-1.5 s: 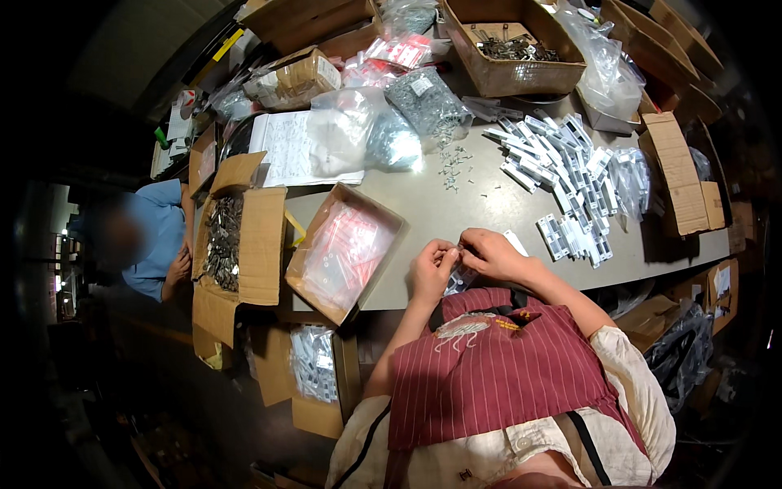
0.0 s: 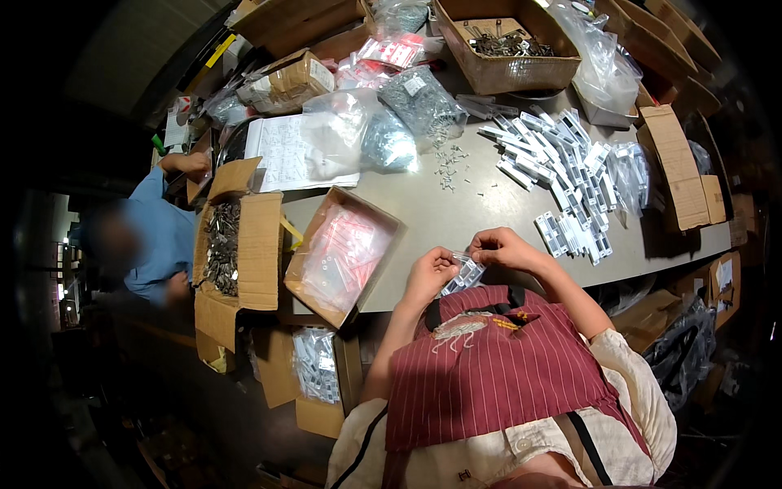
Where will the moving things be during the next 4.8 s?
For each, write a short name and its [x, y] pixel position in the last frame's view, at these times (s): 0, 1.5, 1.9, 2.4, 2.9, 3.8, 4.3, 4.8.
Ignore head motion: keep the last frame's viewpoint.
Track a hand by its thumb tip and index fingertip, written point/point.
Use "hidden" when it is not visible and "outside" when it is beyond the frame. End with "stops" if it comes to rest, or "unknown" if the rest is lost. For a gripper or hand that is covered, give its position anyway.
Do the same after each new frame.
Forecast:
clear zip bag of white latches: [462, 274] [457, 275] [453, 267] [464, 250] [461, 248] [431, 253] [427, 250] [416, 245]
left hand: [457, 267]/[456, 262] [462, 249]/[460, 250] [442, 254]/[439, 247] [461, 252]/[461, 244] [452, 250]/[454, 239] [428, 253]/[433, 240] [426, 249]/[431, 237] [397, 246]/[414, 233]
right hand: [477, 257]/[474, 258] [460, 259]/[460, 248] [477, 259]/[480, 251] [482, 233]/[480, 237] [468, 239]/[462, 232] [480, 217]/[470, 235] [476, 223]/[469, 236] [477, 225]/[471, 234]

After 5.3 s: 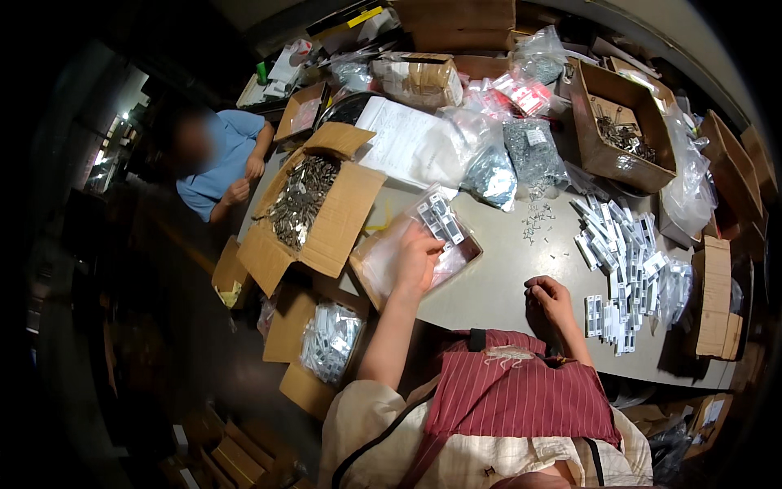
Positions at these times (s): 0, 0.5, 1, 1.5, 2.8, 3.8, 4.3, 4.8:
clear zip bag of white latches: [440, 219] [448, 229] [374, 293] [320, 344] hidden hidden hidden hidden
small clear zip bag: hidden hidden hidden hidden [480, 264] [503, 309] [494, 306] [505, 303]
left hand: [439, 243]/[436, 212] [445, 238]/[447, 218] [352, 275]/[405, 274] [309, 348]/[321, 338] [479, 262]/[475, 265] [502, 289]/[503, 286] [500, 282]/[492, 283] [503, 299]/[504, 281]
right hand: [534, 289]/[528, 286] [534, 291]/[528, 287] [536, 287]/[531, 283] [538, 287]/[532, 283] [496, 286]/[498, 273] [515, 290]/[517, 281] [511, 298]/[510, 289] [524, 321]/[511, 294]

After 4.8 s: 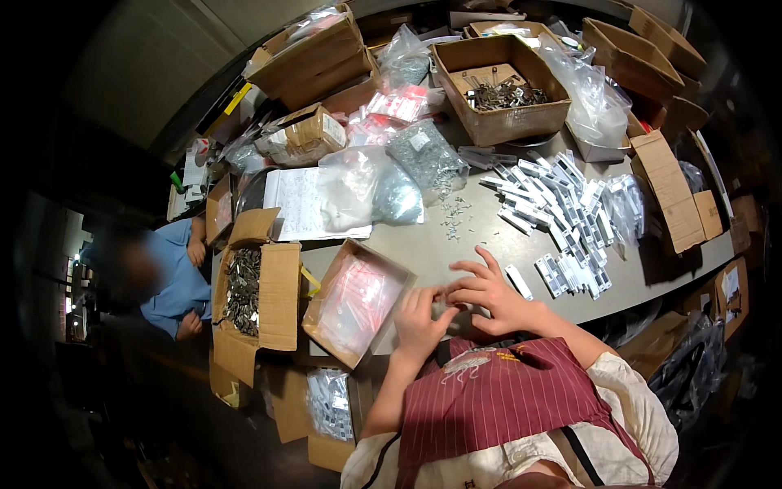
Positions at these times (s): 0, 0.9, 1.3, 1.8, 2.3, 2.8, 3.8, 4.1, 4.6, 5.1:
small clear zip bag: [450, 308] [457, 288] [458, 288] [456, 286] [456, 284] [472, 276] [469, 284] [469, 282] [476, 297] [475, 286]
pair of white plastic latches: [551, 275] hidden hidden hidden hidden hidden [540, 270] [522, 269] [482, 256] [478, 265]
left hand: [448, 306]/[439, 289] [459, 289]/[456, 282] [459, 288]/[457, 280] [458, 287]/[456, 280] [458, 284]/[455, 277] [483, 281]/[476, 268] [480, 286]/[476, 277] [479, 290]/[476, 278] [464, 283]/[477, 274] [487, 292]/[486, 277]
right hand: [476, 316]/[450, 298] [484, 244]/[469, 232] [508, 238]/[493, 226] [487, 260]/[479, 254] [486, 249]/[485, 243] [483, 257]/[481, 257] [539, 281]/[547, 262] [521, 278]/[527, 255] [495, 239]/[487, 231] [490, 252]/[489, 244]

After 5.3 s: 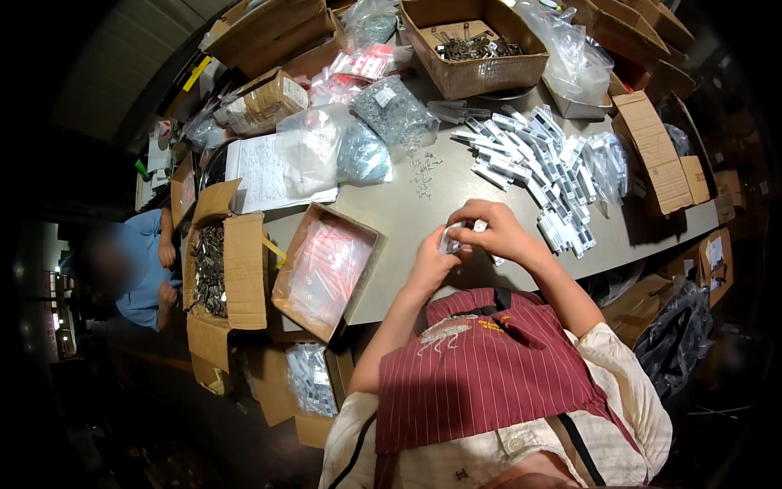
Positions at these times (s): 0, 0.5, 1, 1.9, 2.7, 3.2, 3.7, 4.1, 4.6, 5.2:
small clear zip bag: [452, 246] [451, 263] [452, 240] [437, 263] [305, 356] [311, 382] hidden hidden hidden hidden
small clear zip bag: hidden hidden hidden hidden hidden hidden [346, 246] [423, 248] [462, 262] [435, 280]
pair of white plastic latches: [453, 238] [448, 255] [452, 244] hidden [305, 356] [311, 382] hidden hidden hidden hidden
left hand: [464, 256]/[464, 237] [460, 261]/[467, 243] [438, 231]/[439, 218] [431, 251]/[430, 250] [283, 369]/[284, 369] [312, 402]/[313, 393] [301, 314]/[280, 308] [397, 255]/[394, 240] [417, 249]/[419, 242] [421, 254]/[415, 260]
right hand: [455, 233]/[455, 226] [462, 252]/[456, 240] [464, 227]/[466, 217] [449, 258]/[446, 246] [337, 259]/[343, 233] [346, 251]/[350, 244] [356, 233]/[358, 238] [453, 237]/[446, 234] [466, 267]/[459, 258] [453, 282]/[449, 280]

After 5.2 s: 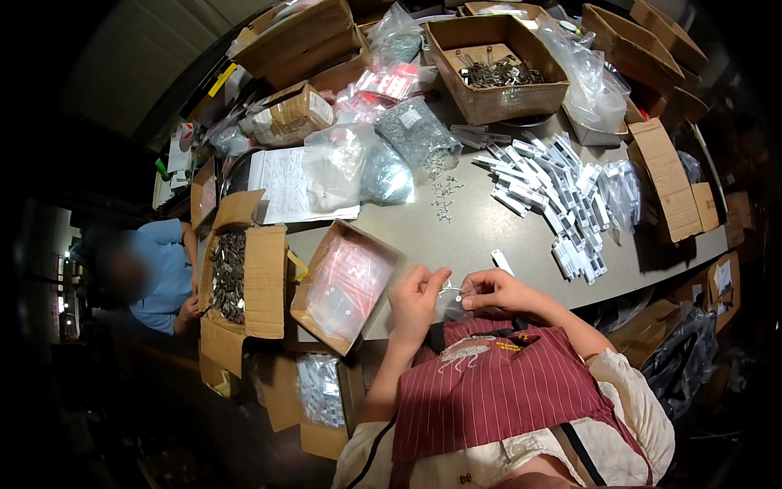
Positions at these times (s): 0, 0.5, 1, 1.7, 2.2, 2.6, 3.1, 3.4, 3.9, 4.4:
small clear zip bag: [451, 302] [444, 289] [437, 297] [442, 283] [452, 266] [459, 263] [455, 268] [456, 263] [438, 277] [444, 274]
pair of white plastic latches: [567, 258] [567, 258] [567, 258] [567, 258] [567, 258] [567, 258] [567, 258] [567, 258] [561, 244] [547, 247]
left hand: [439, 276]/[433, 281] [443, 273]/[431, 276] [430, 286]/[430, 269] [444, 284]/[442, 272] [458, 269]/[454, 257] [469, 266]/[461, 253] [466, 269]/[462, 258] [461, 270]/[456, 257] [452, 275]/[446, 267] [458, 275]/[451, 267]
right hand: [468, 304]/[464, 303] [482, 272]/[467, 257] [457, 296]/[435, 283] [462, 236]/[463, 229] [479, 239]/[476, 241] [480, 243]/[479, 233] [478, 248]/[472, 240] [466, 253]/[465, 244] [555, 249]/[566, 238] [545, 257]/[551, 245]

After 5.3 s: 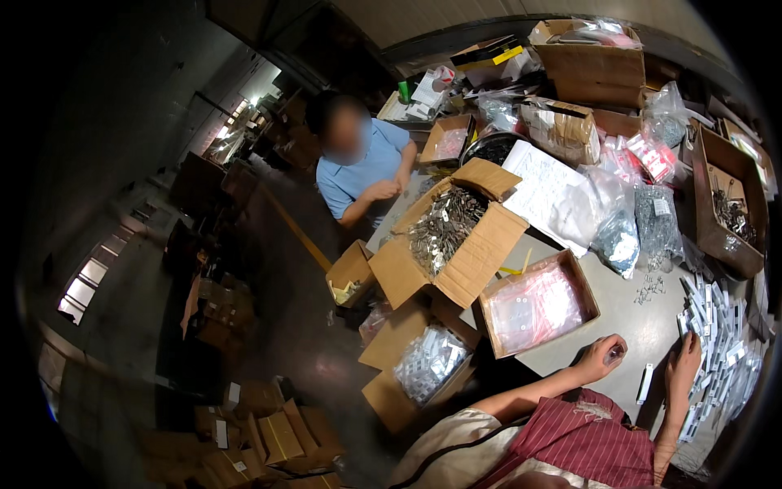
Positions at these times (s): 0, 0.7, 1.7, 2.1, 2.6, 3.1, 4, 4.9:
small clear zip bag: [613, 353] [614, 354] [614, 352] [624, 337] [626, 345] [621, 353] [618, 356] [616, 372]
pair of white plastic latches: hidden hidden [672, 352] [662, 362] [650, 370] [675, 363] [687, 364] [649, 350]
left hand: [619, 359]/[621, 348] [620, 358]/[621, 349] [618, 360]/[622, 349] [635, 348]/[638, 336] [638, 352]/[634, 348] [631, 337]/[646, 339] [626, 329]/[643, 336] [630, 381]/[642, 370]
right hand: [678, 357]/[692, 332] [677, 353]/[689, 331] [669, 360]/[674, 348] [671, 356]/[657, 354] [654, 362]/[639, 368] [668, 371]/[664, 361] [681, 370]/[676, 359] [646, 344]/[648, 325]

